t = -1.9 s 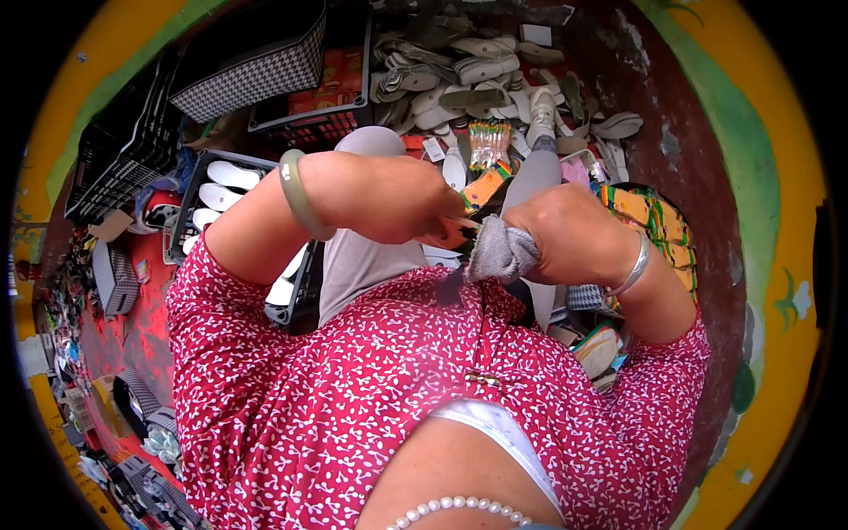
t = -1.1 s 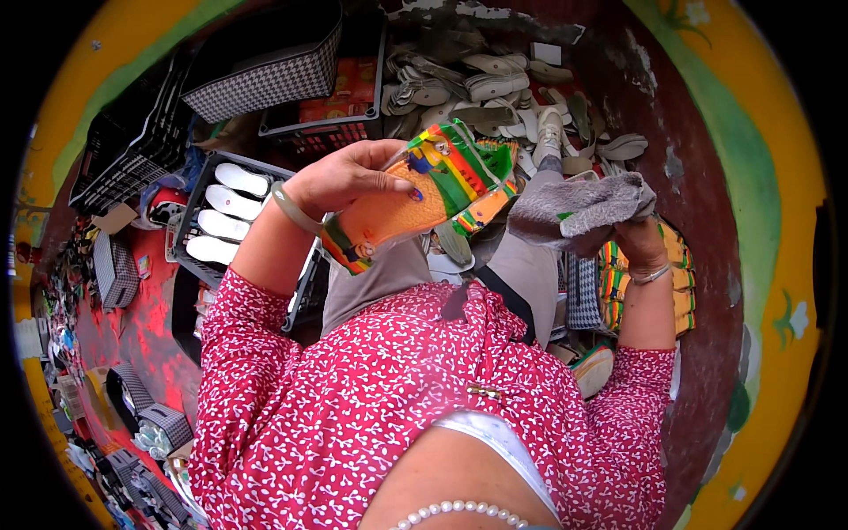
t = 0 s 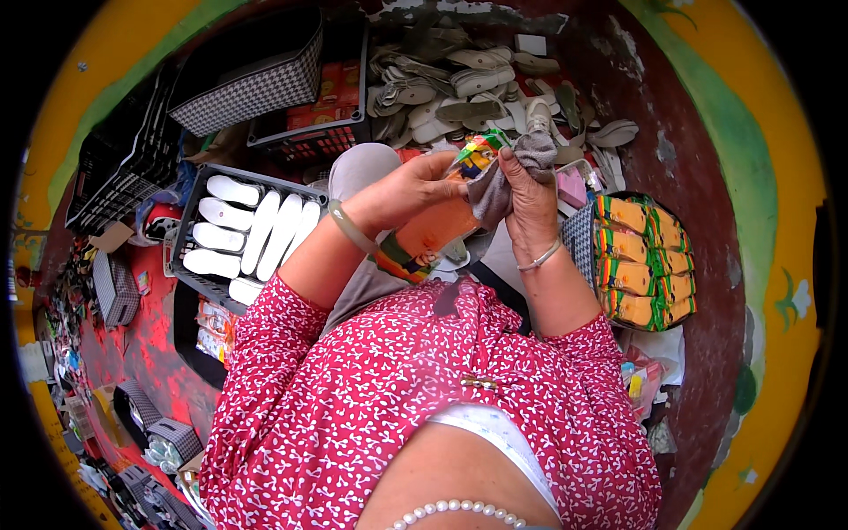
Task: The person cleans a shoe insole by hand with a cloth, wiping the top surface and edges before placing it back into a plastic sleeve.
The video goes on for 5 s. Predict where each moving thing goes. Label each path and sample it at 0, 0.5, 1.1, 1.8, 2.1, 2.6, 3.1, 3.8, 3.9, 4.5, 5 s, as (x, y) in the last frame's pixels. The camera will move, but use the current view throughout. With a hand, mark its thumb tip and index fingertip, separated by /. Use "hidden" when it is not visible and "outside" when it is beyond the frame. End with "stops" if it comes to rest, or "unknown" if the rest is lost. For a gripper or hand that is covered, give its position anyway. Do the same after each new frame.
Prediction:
orange insole in colorful plastic sleeve: (439, 217) (437, 218) (443, 231) (424, 194) (440, 181) (456, 207) (461, 208) (446, 210) (444, 217) (419, 170) (438, 202)
gray cloth: (510, 172) (542, 164) (491, 172) (587, 168) (531, 173) (513, 164) (517, 164) (450, 144) (443, 150) (418, 194) (438, 148)
left hand: (471, 187)/(482, 167) (462, 189)/(476, 166) (470, 205)/(485, 191) (428, 162)/(441, 144) (443, 148)/(453, 129) (473, 186)/(480, 162) (473, 183)/(478, 170) (418, 149)/(461, 152) (415, 160)/(458, 160) (389, 133)/(440, 135) (409, 139)/(456, 136)
right hand: (504, 153)/(506, 151) (577, 157)/(534, 129) (478, 168)/(496, 162) (621, 144)/(592, 136) (606, 167)/(530, 128) (516, 149)/(520, 122) (532, 135)/(532, 131) (440, 148)/(455, 123) (433, 159)/(441, 135) (414, 258)/(397, 221) (432, 173)/(432, 131)

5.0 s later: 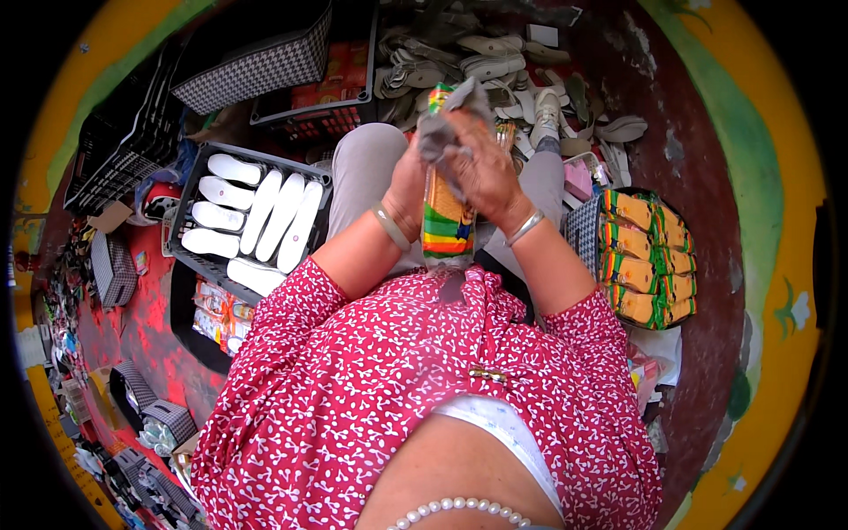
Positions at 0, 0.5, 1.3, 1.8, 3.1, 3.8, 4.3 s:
orange insole in colorful plastic sleeve: (447, 185) (450, 189) (457, 189) (464, 176) (467, 182) (469, 189) (451, 170)
gray cloth: (450, 130) (455, 122) (465, 114) (545, 129) (553, 130) (528, 122) (536, 144)
left hand: (420, 120)/(468, 120) (422, 126)/(471, 124) (445, 147)/(481, 139) (451, 150)/(483, 133) (465, 167)/(482, 142) (476, 173)/(491, 146) (440, 144)/(460, 124)
right hand: (444, 155)/(445, 113) (448, 143)/(455, 99) (472, 115)/(477, 87) (588, 113)/(553, 83) (590, 107)/(573, 94) (525, 115)/(534, 96) (586, 123)/(556, 106)

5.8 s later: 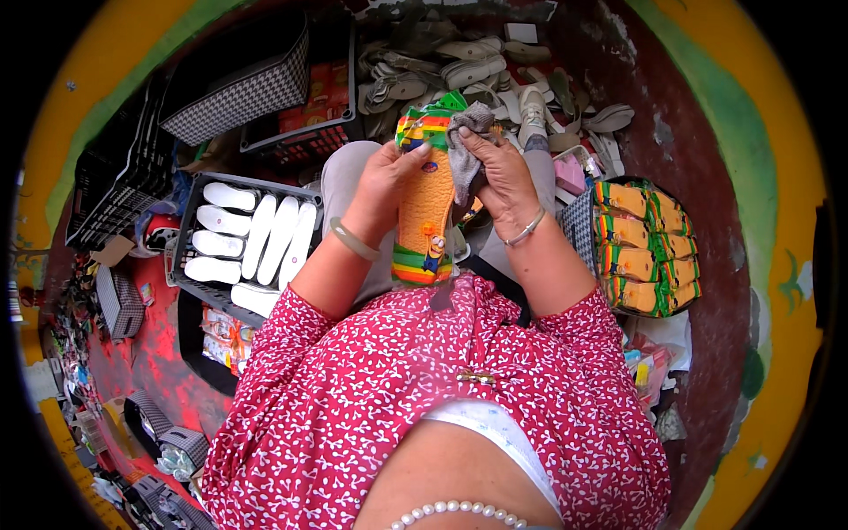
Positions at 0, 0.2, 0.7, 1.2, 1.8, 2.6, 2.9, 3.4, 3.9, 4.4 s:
orange insole in colorful plastic sleeve: (427, 193) (430, 196) (421, 191) (416, 188) (420, 182) (411, 173) (375, 152) (396, 165) (393, 150) (387, 149)
gray cloth: (468, 146) (473, 151) (477, 168) (479, 172) (445, 178) (449, 191) (470, 193) (448, 185) (448, 193) (448, 204)
left hand: (425, 148)/(440, 149) (428, 151)/(442, 152) (413, 145)/(427, 146) (406, 142)/(420, 142) (403, 138)/(413, 137) (384, 125)/(395, 122) (340, 111)/(351, 105) (356, 120)/(365, 115) (357, 115)/(362, 108) (350, 115)/(356, 108)
right hand: (467, 128)/(459, 123) (468, 131)/(464, 126) (489, 136)/(475, 133) (493, 141)/(489, 135) (438, 172)/(439, 169) (441, 184)/(437, 178) (478, 162)/(465, 161) (444, 194)/(438, 185) (450, 173)/(433, 165) (434, 202)/(427, 187)

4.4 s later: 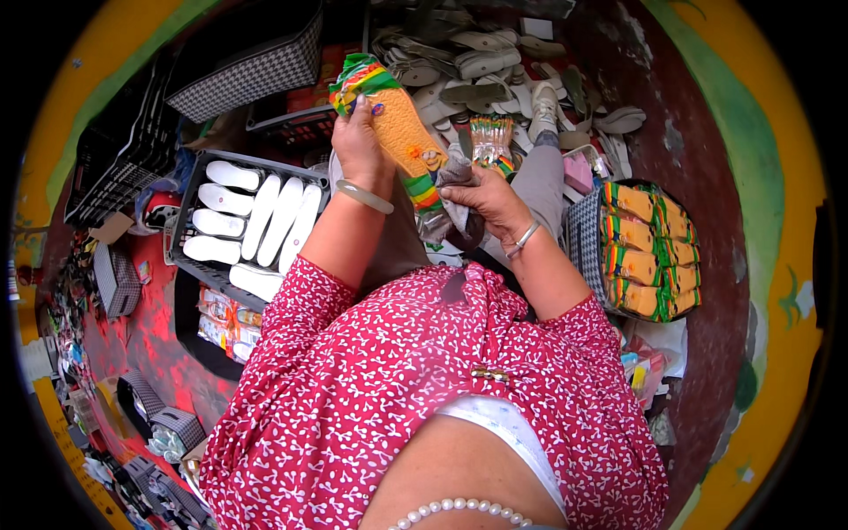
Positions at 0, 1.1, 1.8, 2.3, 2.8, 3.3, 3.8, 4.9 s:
orange insole in colorful plastic sleeve: (399, 132) (349, 115) (458, 172) (482, 195) (471, 172) (443, 150) (450, 109) (428, 125)
gray cloth: (458, 192) (477, 211) (460, 177) (478, 127) (515, 132) (468, 168) (486, 170) (504, 161)
left hand: (364, 96)/(369, 89) (302, 94)/(310, 88) (445, 132)/(468, 114) (493, 188)/(499, 149) (464, 139)/(472, 120) (423, 112)/(432, 99) (399, 95)/(399, 89) (414, 105)/(433, 94)
right hand: (444, 190)/(438, 174) (489, 181)/(478, 179) (448, 186)/(457, 135) (476, 118)/(482, 118) (533, 106)/(500, 100) (456, 168)/(446, 159) (473, 178)/(480, 159) (495, 170)/(498, 125)

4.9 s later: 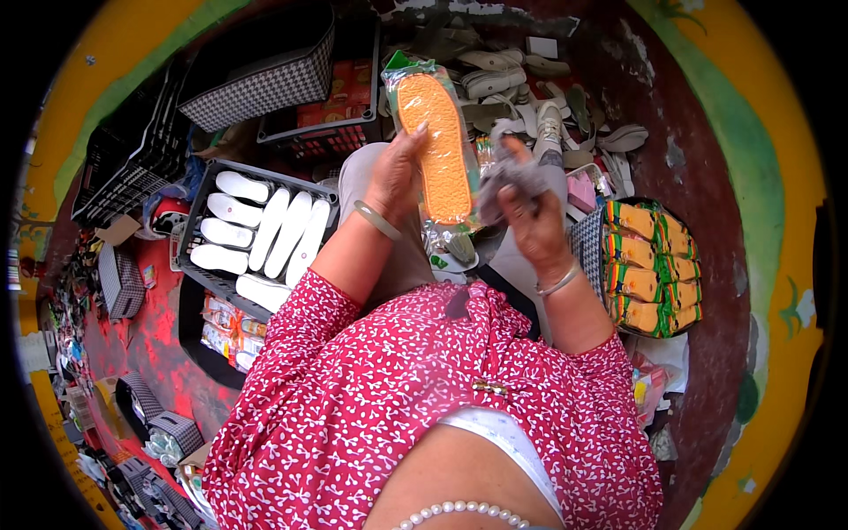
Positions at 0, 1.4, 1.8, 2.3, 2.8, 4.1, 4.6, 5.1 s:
orange insole in colorful plastic sleeve: (436, 146) (481, 183) (469, 165) (477, 178) (437, 151) (423, 132) (398, 117) (370, 94)
gray cloth: (509, 183) (496, 168) (474, 172) (473, 140) (523, 189) (491, 215) (499, 220) (467, 213)
left hand: (423, 127)/(441, 116) (456, 147)/(491, 137) (442, 131)/(477, 126) (441, 136)/(479, 133) (415, 122)/(444, 111) (429, 122)/(428, 98) (393, 108)/(388, 85) (371, 88)/(356, 67)
right hand: (500, 191)/(503, 148) (488, 166)/(503, 122) (454, 195)/(466, 141) (455, 161)/(465, 108) (573, 161)/(535, 147) (478, 198)/(473, 188) (491, 206)/(485, 194) (526, 165)/(465, 158)

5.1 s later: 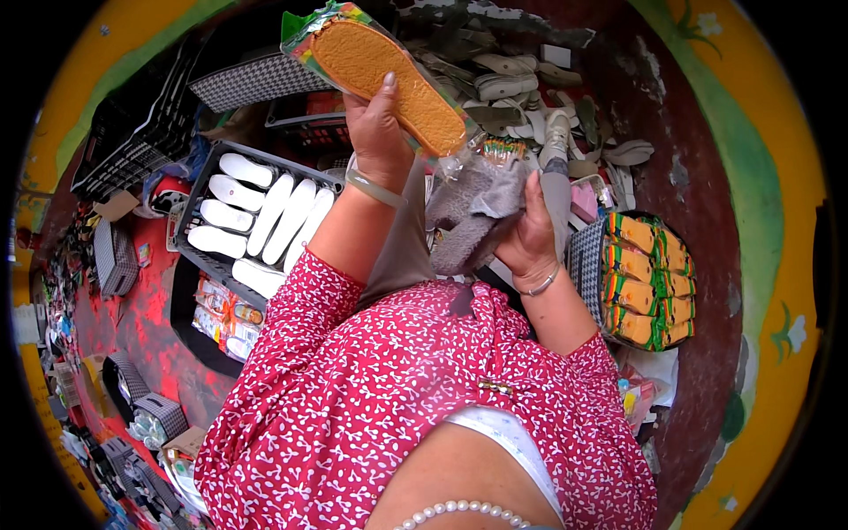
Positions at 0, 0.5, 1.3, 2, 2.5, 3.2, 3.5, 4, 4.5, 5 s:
orange insole in colorful plastic sleeve: (390, 85) (427, 104) (415, 109) (411, 102) (421, 118) (431, 131) (398, 122) (431, 216) (434, 240) (437, 235)
gray cloth: (477, 212) (471, 209) (464, 220) (487, 197) (488, 192) (484, 227) (525, 213) (513, 180) (559, 183) (517, 211)
left hand: (392, 79)/(378, 56) (436, 102)/(425, 79) (409, 97)/(398, 77) (413, 94)/(409, 65) (422, 109)/(420, 85) (412, 95)/(417, 79) (393, 93)/(403, 76) (464, 200)/(474, 182) (456, 227)/(468, 209) (469, 224)/(480, 208)
right hand: (539, 169)/(479, 157) (474, 185)/(468, 175) (463, 196)/(458, 187) (522, 160)/(487, 150) (480, 186)/(481, 169) (483, 220)/(483, 204) (547, 198)/(532, 184) (528, 172)/(517, 134) (583, 158)/(590, 151) (526, 192)/(525, 163)

